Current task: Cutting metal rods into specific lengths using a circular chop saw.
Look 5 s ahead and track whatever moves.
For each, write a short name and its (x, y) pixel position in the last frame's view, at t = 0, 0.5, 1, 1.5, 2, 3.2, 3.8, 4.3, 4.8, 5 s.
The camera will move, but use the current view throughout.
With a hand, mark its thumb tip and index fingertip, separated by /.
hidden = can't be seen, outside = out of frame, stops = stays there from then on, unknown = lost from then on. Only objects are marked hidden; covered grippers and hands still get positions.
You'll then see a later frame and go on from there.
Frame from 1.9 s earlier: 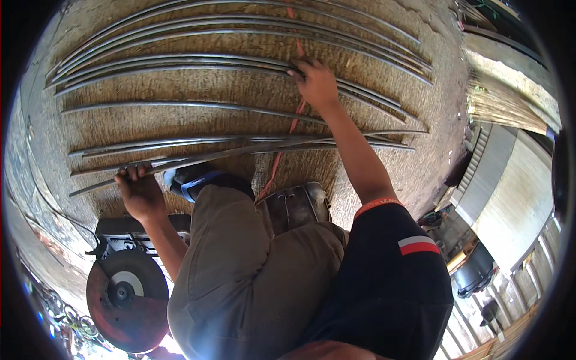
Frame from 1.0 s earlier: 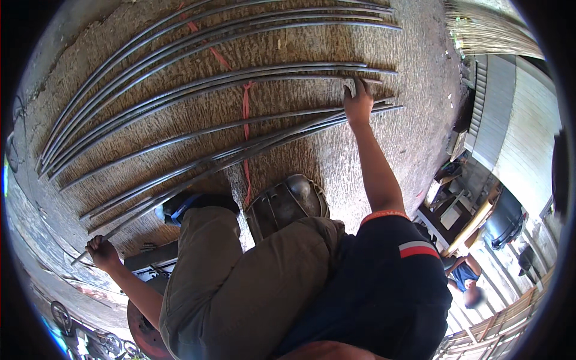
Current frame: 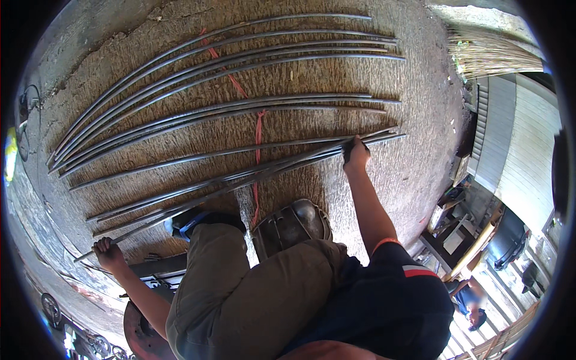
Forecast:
long dark steel rod: (232, 187) (197, 165) (165, 190) (191, 178) (153, 184) (142, 206) (142, 206) (141, 206) (130, 226) (130, 220)
rusty steel rod: (225, 41) (225, 41) (225, 41) (225, 41) (225, 41) (176, 69) (176, 75) (199, 105) (218, 111) (206, 102)
left hand: (91, 248)/(96, 249) (83, 242)/(90, 243) (112, 236)/(112, 217) (119, 227)/(119, 214) (106, 221)/(107, 209) (118, 221)/(123, 216) (120, 220)/(122, 212) (114, 219)/(117, 204) (107, 229)/(108, 218) (107, 225)/(109, 213)
right hand: (356, 136)/(354, 138) (263, 133)/(259, 130) (157, 190)/(156, 191) (198, 64)/(198, 58) (185, 66)/(186, 55) (211, 88)/(223, 77) (211, 84)/(221, 76) (263, 91)/(283, 87) (307, 98)/(317, 94) (295, 89)/(310, 88)

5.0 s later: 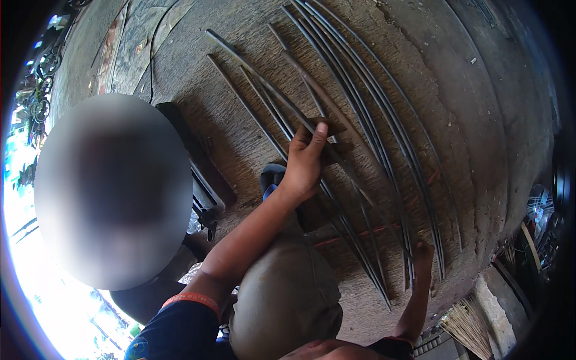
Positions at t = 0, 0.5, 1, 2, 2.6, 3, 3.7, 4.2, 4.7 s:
long dark steel rod: (342, 165) (336, 163) (331, 169) (300, 176) (303, 181) (302, 180) (303, 183) (311, 186) (342, 201)
rusty steel rod: (378, 166) (416, 145) (415, 164) stops
gray steel rod: hidden hidden (376, 153) (341, 144) (343, 149) (345, 150) (338, 162) (314, 174) (314, 174)
left hand: (322, 125)/(330, 125) (314, 127)/(320, 127) (309, 132)/(313, 136) (287, 147)/(286, 150) (286, 148)/(285, 151) (286, 148)/(286, 151) (283, 148)/(282, 151) (280, 146)/(281, 150) (278, 114)/(282, 121)
right hand: (419, 241)/(417, 246) (427, 187)/(434, 188) (359, 156)/(365, 149) (328, 158)/(332, 156) (339, 154)/(345, 155) (338, 154)/(343, 159) (346, 178)/(353, 171) (381, 177)/(387, 172) (395, 264)/(396, 262)

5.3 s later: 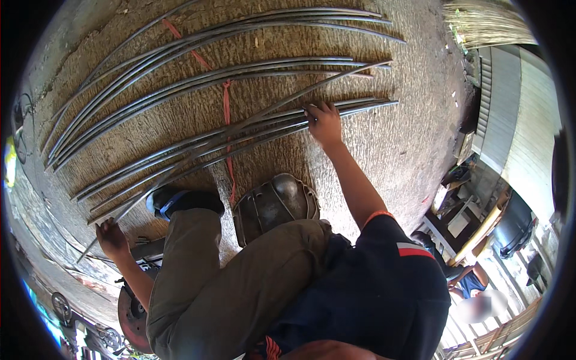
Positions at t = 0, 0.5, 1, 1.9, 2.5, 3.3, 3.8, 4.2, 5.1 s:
long dark steel rod: (229, 132) (225, 138) (223, 127) (228, 137) (220, 143) (219, 143) (176, 176) (146, 184) (90, 226)
left hand: (96, 225)/(101, 221) (99, 228)/(104, 228) (96, 223)/(102, 219) (101, 230)/(106, 229) (103, 230)/(108, 233) (102, 221)/(107, 223) (112, 216)/(116, 218) (112, 201)/(110, 191) (95, 303)/(85, 292)
right hand: (313, 113)/(309, 105) (319, 93)/(329, 80) (320, 77)/(340, 61) (309, 94)/(304, 93) (314, 119)/(310, 110) (301, 121)/(300, 115) (256, 124)/(252, 118) (254, 128)/(245, 134) (245, 73)/(230, 64)

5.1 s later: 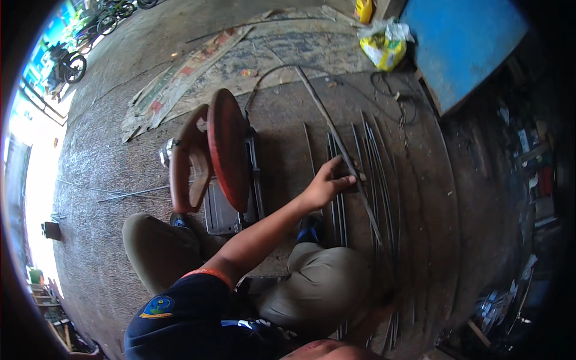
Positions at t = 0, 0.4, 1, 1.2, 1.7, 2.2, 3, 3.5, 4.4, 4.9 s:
long dark steel rod: (364, 198) (348, 154) (262, 123) (318, 115) (321, 193) (322, 206) (314, 211) stops
left hand: (353, 177)/(352, 161) (320, 157)/(326, 138) (99, 111)/(144, 61) (187, 76)/(245, 57) (320, 176)/(322, 177) (319, 206)/(315, 196) (221, 170)/(225, 153) (224, 174)/(228, 155) (216, 172)/(218, 156) (219, 172)/(225, 156)
right hand: (392, 300)/(392, 292) (428, 269)/(427, 259) (449, 218)/(448, 198) (437, 236)/(435, 222) (395, 233)/(392, 228) (396, 226)/(395, 222) (271, 194)/(270, 170) (264, 237)/(257, 241) (262, 237)/(258, 239) (265, 239)/(262, 239)

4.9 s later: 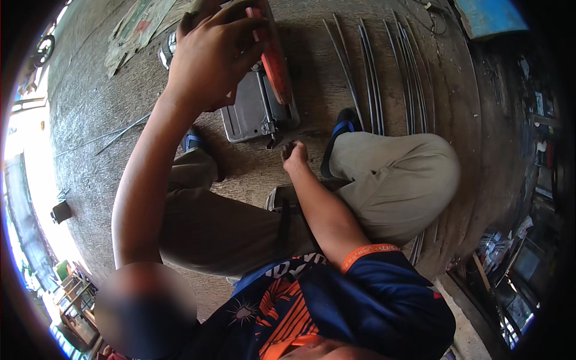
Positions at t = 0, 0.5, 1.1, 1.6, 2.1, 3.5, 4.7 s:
chop saw vise crank handle: (277, 144) (274, 143) (274, 143) (276, 143) (277, 143) (277, 144) (260, 145)
left hand: (263, 45)/(272, 22) (253, 46)/(261, 24) (258, 43)/(255, 25) (257, 42)/(253, 21) (261, 43)/(254, 24) stops
right hand: (293, 141)/(289, 142) (290, 138)/(282, 144) (289, 138)/(282, 141) (285, 139)/(272, 143) (284, 139)/(277, 140) (296, 142)/(278, 145) (302, 141)/(291, 144)

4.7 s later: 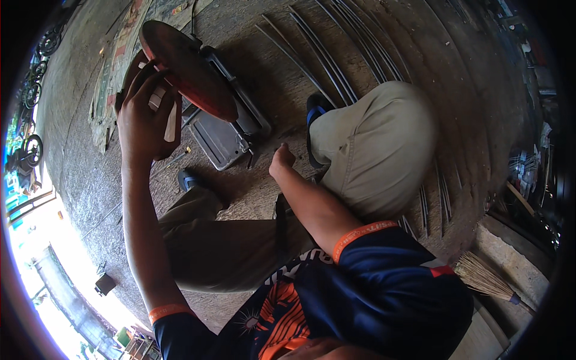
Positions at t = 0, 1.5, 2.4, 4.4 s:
gray steel rod: hidden (170, 147) (155, 174) (237, 130)
chop saw vise crank handle: (251, 160) (270, 159) (259, 155) (259, 155)
left hand: (172, 90)/(168, 72) (143, 153)/(137, 149) (170, 175)/(170, 172) (169, 188)/(174, 185)
right hand: (287, 142)/(280, 149) (290, 141)/(285, 145) (274, 152)/(274, 154) (273, 81)/(265, 83)

